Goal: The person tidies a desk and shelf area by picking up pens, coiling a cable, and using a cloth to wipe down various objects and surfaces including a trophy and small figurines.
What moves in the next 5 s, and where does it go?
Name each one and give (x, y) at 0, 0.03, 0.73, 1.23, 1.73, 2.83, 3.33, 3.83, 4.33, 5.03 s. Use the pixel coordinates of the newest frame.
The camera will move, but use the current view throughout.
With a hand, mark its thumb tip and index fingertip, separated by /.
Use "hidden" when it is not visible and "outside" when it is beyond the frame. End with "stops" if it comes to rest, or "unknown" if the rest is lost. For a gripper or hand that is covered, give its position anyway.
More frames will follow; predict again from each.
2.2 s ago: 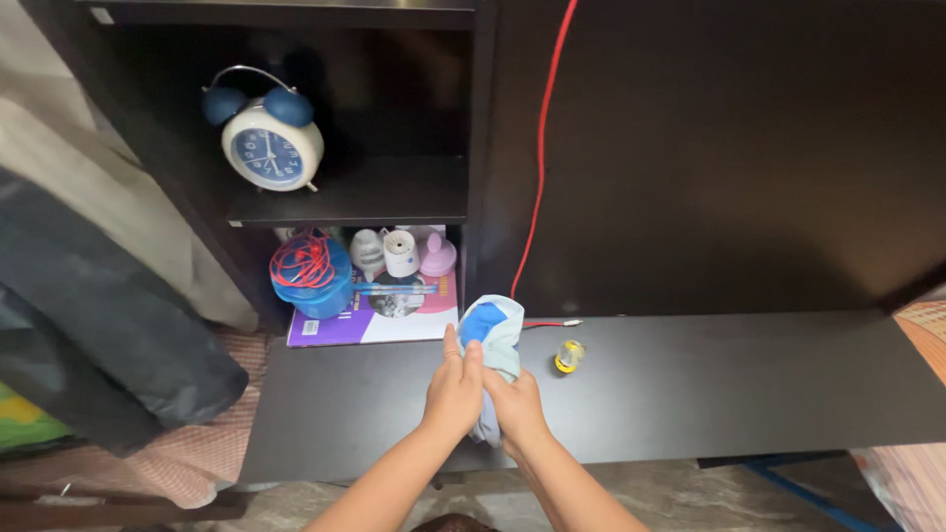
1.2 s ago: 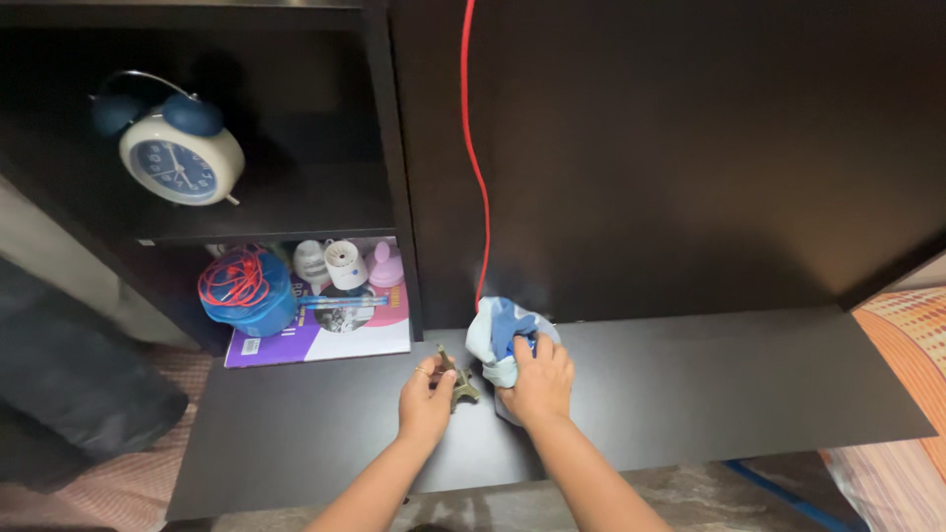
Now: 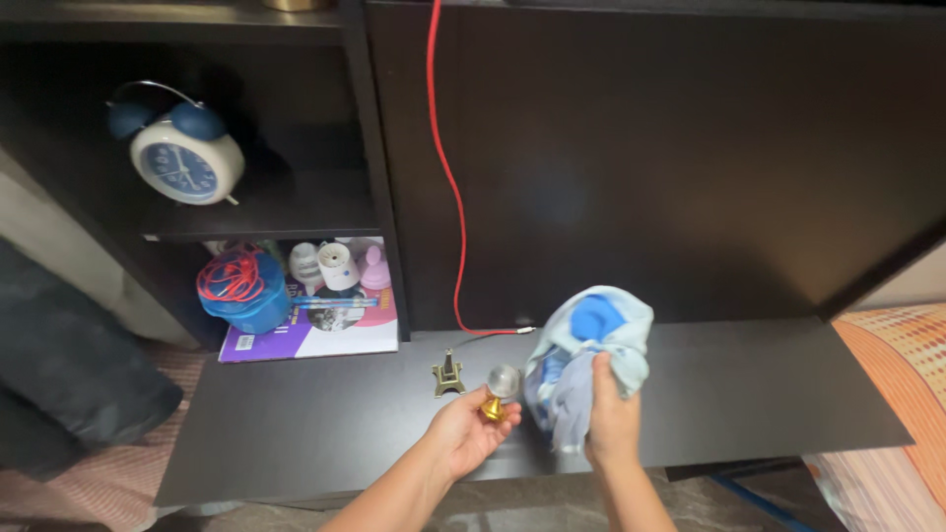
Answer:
blue patterned cloth: (585, 362) (592, 358) (557, 372) (562, 370) (562, 370) (562, 371) (296, 176) (297, 219) (234, 249) (351, 232)
Eiffel Tower figurine: (448, 375) (448, 375) (448, 375) (338, 408) (420, 378) (416, 391) stops
crystal ball on gold base: (500, 392) (494, 386) (492, 352) (471, 355) (465, 361) (463, 372) stops
left hand: (486, 388)/(503, 392) (480, 387)/(499, 395) (417, 419)/(403, 411) (359, 407)/(327, 393) (425, 379)/(418, 371) (222, 188)/(114, 98) (224, 201)/(125, 75) (196, 163)/(74, 54) (198, 180)/(87, 62) (238, 194)/(121, 82)
right hand: (593, 360)/(588, 347) (607, 356)/(602, 340) (544, 359)/(599, 349) (469, 365)/(481, 342) (458, 373)/(465, 346) (563, 362)/(587, 329) (274, 183)/(286, 148) (245, 213)/(289, 198) (196, 266)/(183, 231) (336, 244)/(351, 227)

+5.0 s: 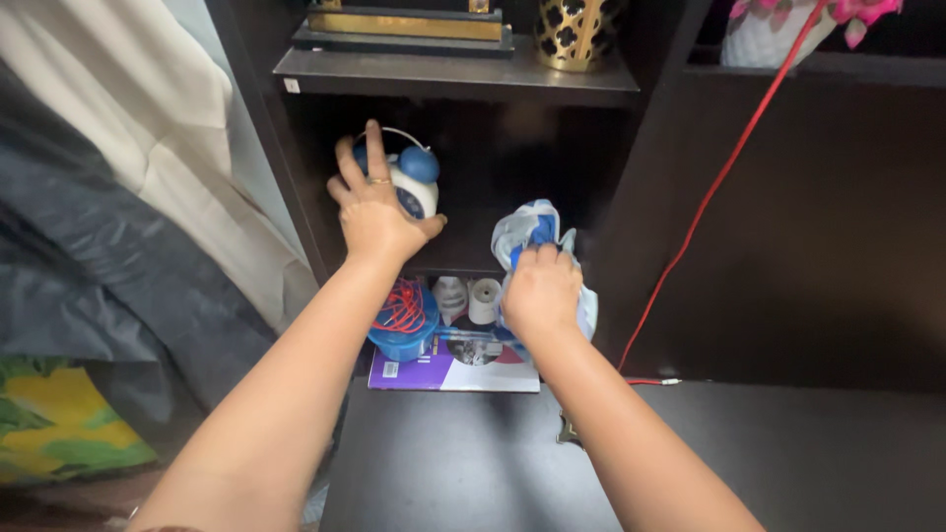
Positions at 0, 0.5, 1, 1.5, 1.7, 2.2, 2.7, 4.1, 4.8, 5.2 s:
blue patterned cloth: (538, 266) (506, 383) (420, 436) (476, 426) (506, 435) (583, 472) (543, 445) stops
Eiffel Tower figurine: (568, 430) (568, 430) (568, 430) (568, 430) (584, 411) (595, 391) (487, 212) (470, 199) (473, 198) (515, 204)
crystal ball on gold base: (619, 412) (619, 412) (619, 412) (619, 412) (619, 412) (619, 412) hidden (517, 224) stops
left hand: (438, 225)/(369, 122) (420, 268)/(363, 205) (387, 339)/(364, 311) (560, 410)/(549, 379) (594, 421)/(584, 394) (582, 389)/(577, 376) (470, 199)/(467, 192) (471, 205)/(461, 191) (458, 217)/(451, 189) (453, 237)/(447, 211)
right hand: (516, 276)/(528, 260) (480, 389)/(505, 360) (357, 466)/(358, 422) (453, 457)/(458, 407) (490, 476)/(492, 424) (519, 473)/(517, 432) (613, 363)/(621, 366) (519, 233)/(520, 189) (520, 232)/(516, 197) (528, 221)/(511, 197)

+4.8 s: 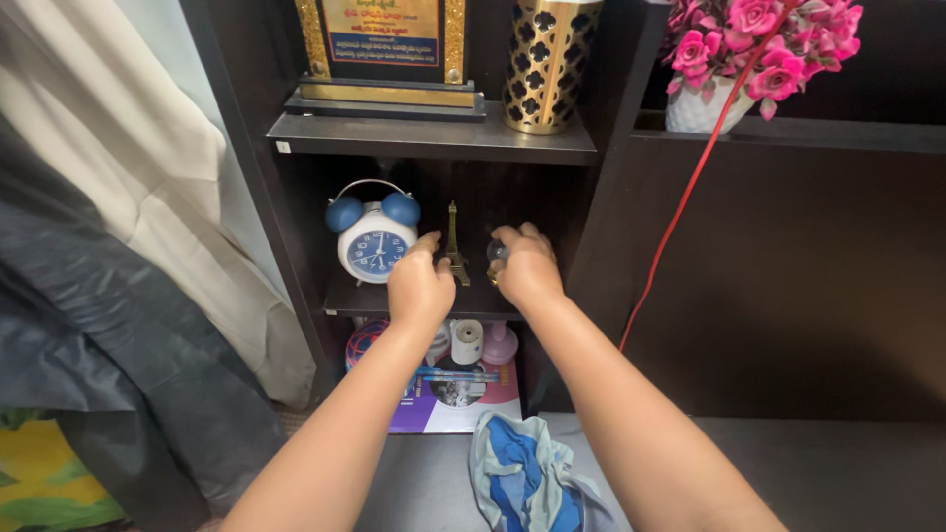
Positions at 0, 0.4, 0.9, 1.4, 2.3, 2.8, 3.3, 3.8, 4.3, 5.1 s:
blue patterned cloth: (528, 476) (528, 476) (528, 476) (524, 465) (583, 406) (577, 394) (529, 235) (365, 138) (413, 112) (445, 137)
gold and black trophy plaque: (384, 47) (384, 47) (384, 47) (384, 47) (384, 47) outside outside outside outside outside
left hand: (442, 258)/(436, 231) (438, 276)/(432, 252) (447, 285)/(441, 267) (498, 260)/(489, 237) (460, 22)/outside (448, 18)/outside outside outside outside outside
right hand: (502, 270)/(497, 238) (508, 260)/(492, 238) (521, 369)/(508, 341) (542, 492)/(520, 468) (594, 451)/(587, 418) (593, 435)/(585, 405) (540, 268)/(525, 213) (363, 121)/(311, 115) (397, 61)/(366, 34) (378, 98)/(432, 105)

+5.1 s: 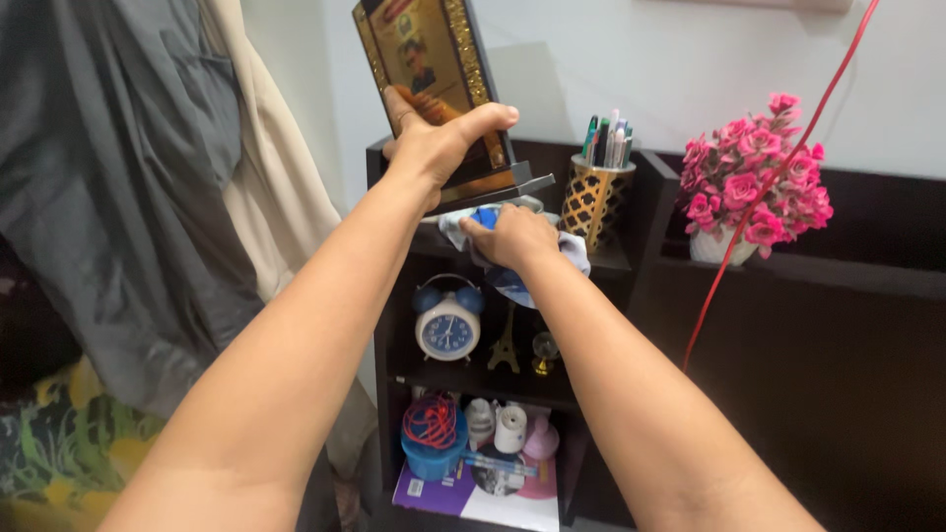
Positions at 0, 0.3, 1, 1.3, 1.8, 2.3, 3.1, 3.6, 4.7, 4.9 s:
blue patterned cloth: (510, 251) (521, 253) (494, 487) (501, 489) (501, 489) (501, 489) (501, 489) (489, 493) (606, 423) (642, 389)
gold and black trophy plaque: (436, 89) (446, 107) (458, 137) (471, 141) (470, 148) (466, 125) (445, 89) (457, 126) (454, 134) (454, 134)
left hand: (504, 120)/(389, 88) (512, 143)/(387, 103) (526, 207)/(400, 124) (530, 214)/(413, 122) (526, 219)/(409, 131) (536, 191)/(404, 108) (529, 153)/(381, 81) (525, 191)/(400, 114) (529, 191)/(413, 124) (595, 195)/(551, 140)
right hand: (466, 221)/(503, 226) (469, 246)/(524, 225) (498, 515)/(503, 480) (475, 502)/(481, 493) (470, 487)/(473, 479) (469, 437)/(469, 426) (486, 212)/(483, 201) (490, 483)/(487, 450) (599, 429)/(609, 397) (641, 382)/(676, 338)

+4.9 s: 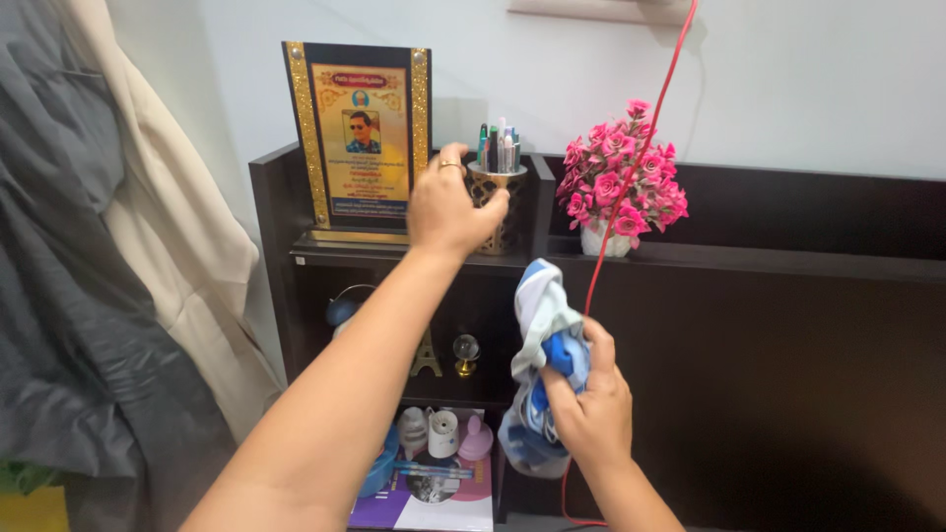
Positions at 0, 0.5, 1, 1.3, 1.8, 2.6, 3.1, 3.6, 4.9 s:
blue patterned cloth: (544, 369) (522, 283) (485, 291) (502, 293) (507, 336) (537, 204) (501, 224) (500, 235) (609, 421)
gold lattice pen holder with pens: (497, 207) (483, 175) (486, 155) (480, 161) (481, 170) (486, 196) (422, 220) (420, 208) (486, 205)
left hand: (501, 196)/(456, 146) (509, 179)/(454, 149) (508, 153)/(461, 107) (503, 162)/(458, 119) (505, 169)/(456, 130) (508, 192)/(455, 170) (445, 212)/(394, 169) (442, 200)/(386, 154) (486, 194)/(438, 167)
right hand: (548, 364)/(576, 322) (520, 300)/(518, 248) (457, 278)/(454, 239) (476, 273)/(483, 239) (494, 315)/(503, 297) (585, 136)/(582, 107) (474, 170)/(443, 150) (499, 170)/(504, 162) (615, 392)/(600, 351)

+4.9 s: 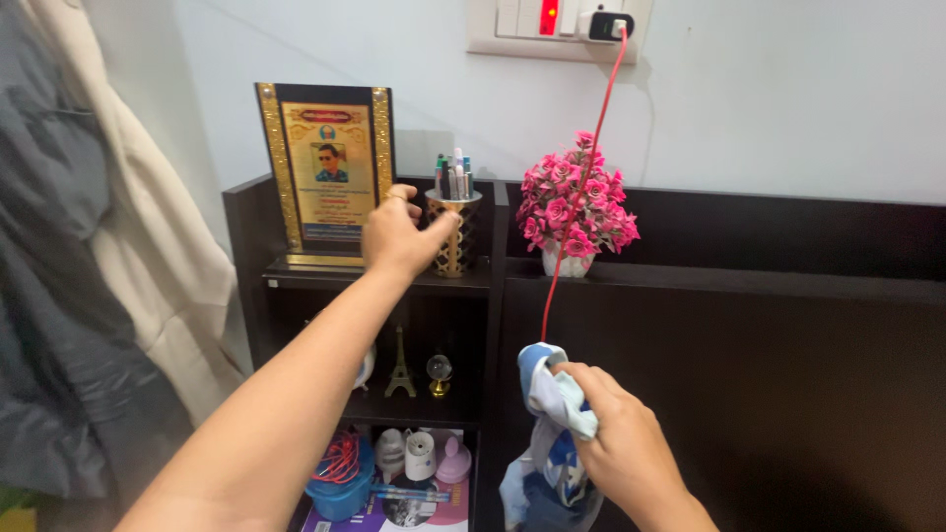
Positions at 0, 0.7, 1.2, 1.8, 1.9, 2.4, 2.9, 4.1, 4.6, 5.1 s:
blue patterned cloth: (553, 436) (305, 222) (248, 234) (249, 262) (239, 270) (252, 254) (218, 266) (254, 322) (359, 429) (453, 440)
left hand: (453, 220)/(409, 195) (380, 201)/(318, 129) (398, 194)/(342, 117) (401, 196)/(350, 122) (402, 193)/(342, 120) (398, 196)/(325, 106) (403, 199)/(327, 111) (409, 212)/(351, 126) (413, 224)/(344, 154) (415, 233)/(356, 174)
right hand: (566, 409)/(552, 369) (320, 157)/(301, 132) (196, 183)/(218, 164) (209, 212)/(224, 210) (201, 223)/(212, 219) (211, 215)/(241, 206) (176, 206)/(187, 186) (202, 358)/(231, 320) (336, 428)/(328, 396) (445, 454)/(452, 405)

